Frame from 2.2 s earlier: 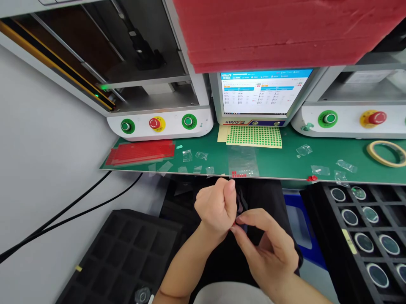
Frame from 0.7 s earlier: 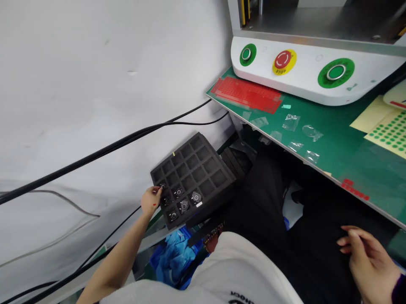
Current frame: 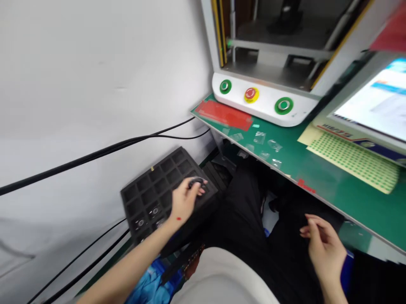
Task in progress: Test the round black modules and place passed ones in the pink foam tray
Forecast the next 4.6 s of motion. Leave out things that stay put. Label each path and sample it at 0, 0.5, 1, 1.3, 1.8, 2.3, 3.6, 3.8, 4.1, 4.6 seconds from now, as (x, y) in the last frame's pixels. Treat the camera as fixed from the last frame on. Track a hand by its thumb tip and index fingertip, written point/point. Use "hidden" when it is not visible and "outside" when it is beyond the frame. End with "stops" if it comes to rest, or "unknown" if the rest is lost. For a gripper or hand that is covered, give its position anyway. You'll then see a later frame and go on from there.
round black module with silver rim: (196, 183) (337, 256) (327, 251) (340, 251) (343, 252) (334, 255) (326, 236) (333, 241) (333, 243) (331, 239)
small red tape piece: hidden hidden (351, 263) (351, 268) (351, 266) (342, 271) (333, 242) (332, 238) (331, 232) (329, 223)
small red tape piece: (179, 219) (273, 273) (269, 250) (279, 247) hidden hidden (287, 256) (290, 259) (286, 246) (280, 227)
left hand: (198, 180)/(199, 181) (317, 265)/(359, 245) (316, 270)/(338, 228) (322, 268)/(356, 234) (327, 268)/(362, 236) (316, 264)/(356, 240) (328, 243)/(344, 246) (333, 251)/(349, 245) (329, 251)/(361, 246) (332, 221)/(341, 247)
right hand: (308, 219)/(307, 219) (344, 274)/(350, 279) (351, 266)/(357, 269) (356, 272)/(356, 278) (353, 268)/(356, 276) (349, 270)/(347, 265) (334, 240)/(327, 220) (338, 242)/(330, 224) (342, 244)/(333, 226) (318, 265)/(375, 246)

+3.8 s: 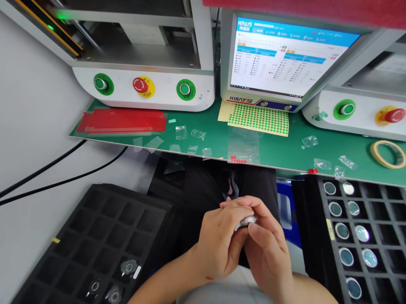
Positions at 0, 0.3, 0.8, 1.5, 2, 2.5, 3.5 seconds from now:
round black module with silver rim: (247, 221) (248, 222) (240, 226) (243, 245) (243, 247) (243, 237) (266, 148)
small red tape piece: (245, 219) (242, 215) (237, 208) hidden hidden (238, 215) hidden
small red tape piece: (209, 278) (200, 270) (184, 255) (183, 270) (182, 269) (191, 240) (201, 213)
left hand: (249, 231)/(260, 215) (251, 228)/(266, 210) (238, 205)/(250, 226) (240, 212)/(250, 244) (239, 216)/(254, 250) (237, 211)/(249, 235) (231, 160)/(238, 168)
right hand: (249, 221)/(242, 205) (253, 220)/(245, 205) (243, 253)/(269, 210) (245, 266)/(269, 245) (244, 264)/(265, 250) (245, 260)/(266, 241) (264, 148)/(269, 144)

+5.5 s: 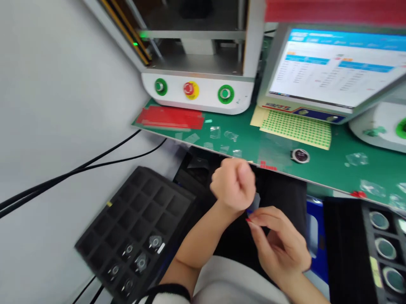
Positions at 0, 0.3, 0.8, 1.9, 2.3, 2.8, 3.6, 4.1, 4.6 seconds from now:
round black module with silver rim: (128, 251) (128, 251) (121, 252) (265, 224) (265, 225) (273, 231) (273, 232) (264, 212) (256, 211)
small red tape piece: (249, 220) (276, 200) hidden (279, 190) (285, 200) (282, 214) (277, 241) (267, 212) (270, 216)
left hand: (252, 159)/(253, 167) (189, 183)/(188, 193) (132, 247)/(127, 246) (266, 246)/(274, 209) (271, 254)/(275, 206) (275, 250)/(281, 213) (275, 250)/(281, 213) (266, 228)/(269, 195) (256, 206)/(263, 213)
right hand: (253, 221)/(251, 223) (277, 203)/(278, 203) (278, 200)/(281, 198) (273, 222)/(279, 194) (279, 217)/(286, 207) (284, 246)/(283, 248) (277, 242)/(278, 248) (286, 220)/(285, 218) (294, 221)/(297, 224)

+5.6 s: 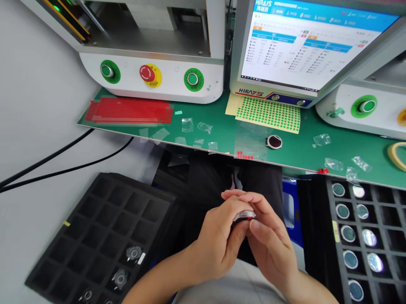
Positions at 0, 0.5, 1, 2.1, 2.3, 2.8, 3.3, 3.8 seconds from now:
round black module with silver rim: (244, 217) (255, 223) (248, 228) (251, 237) (251, 235) (248, 226) (245, 221) (298, 139)
small red tape piece: (250, 219) (248, 213) (246, 208) hidden hidden (244, 209) hidden hidden
left hand: (248, 223)/(257, 215) (257, 233)/(265, 213) (245, 207)/(256, 224) (247, 211)/(256, 230) (247, 210)/(255, 229) (239, 204)/(257, 210) (246, 198)/(256, 215) (271, 149)/(274, 142)
right hand: (253, 220)/(244, 203) (261, 223)/(255, 204) (247, 248)/(268, 212) (253, 259)/(269, 244) (254, 258)/(270, 248) (247, 244)/(272, 235) (246, 239)/(274, 234) (289, 142)/(300, 134)

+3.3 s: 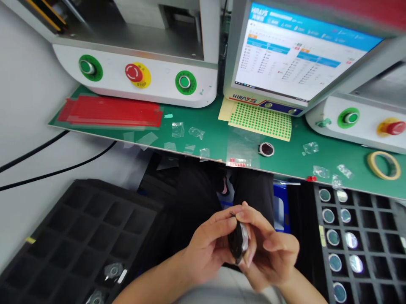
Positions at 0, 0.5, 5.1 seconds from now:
round black module with silver rim: (239, 240) (290, 148) hidden
left hand: (240, 216)/(250, 233) (264, 157)/(267, 149) (279, 144)/(275, 137)
right hand: (239, 259)/(268, 255) (282, 150)/(292, 143) (274, 145)/(281, 142)

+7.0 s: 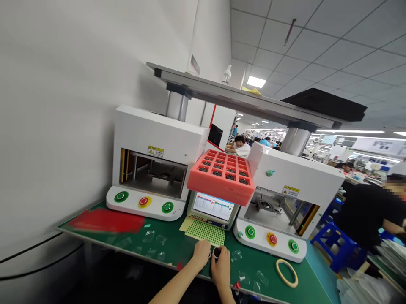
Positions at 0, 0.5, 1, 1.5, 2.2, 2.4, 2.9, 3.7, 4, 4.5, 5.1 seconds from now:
round black module with silver rim: (210, 253) (210, 255) (209, 256) (207, 258) (208, 257) (208, 257) (204, 236) (202, 239) stops
round black module with silver rim: (217, 252) (218, 256) (218, 255) (216, 257) (216, 257) (216, 258) (215, 242) stops
round black module with silver rim: hidden hidden hidden hidden hidden hidden hidden (265, 205) (266, 204) (269, 204) (255, 258)
left hand: (211, 255)/(209, 248) (210, 257)/(208, 250) (210, 258)/(208, 252) (208, 260)/(207, 253) (209, 260)/(208, 253) (209, 259)/(208, 252) (206, 239)/(204, 234) (166, 175)/(162, 174) unknown
right hand: (213, 251)/(216, 248) (215, 251)/(218, 249) (214, 253)/(218, 251) (213, 253)/(216, 252) (213, 253)/(217, 252) (213, 253)/(217, 252) (212, 242)/(215, 237) (266, 201)/(269, 199) (263, 198)/(265, 196) (267, 202)/(269, 200) (251, 256)/(253, 252)

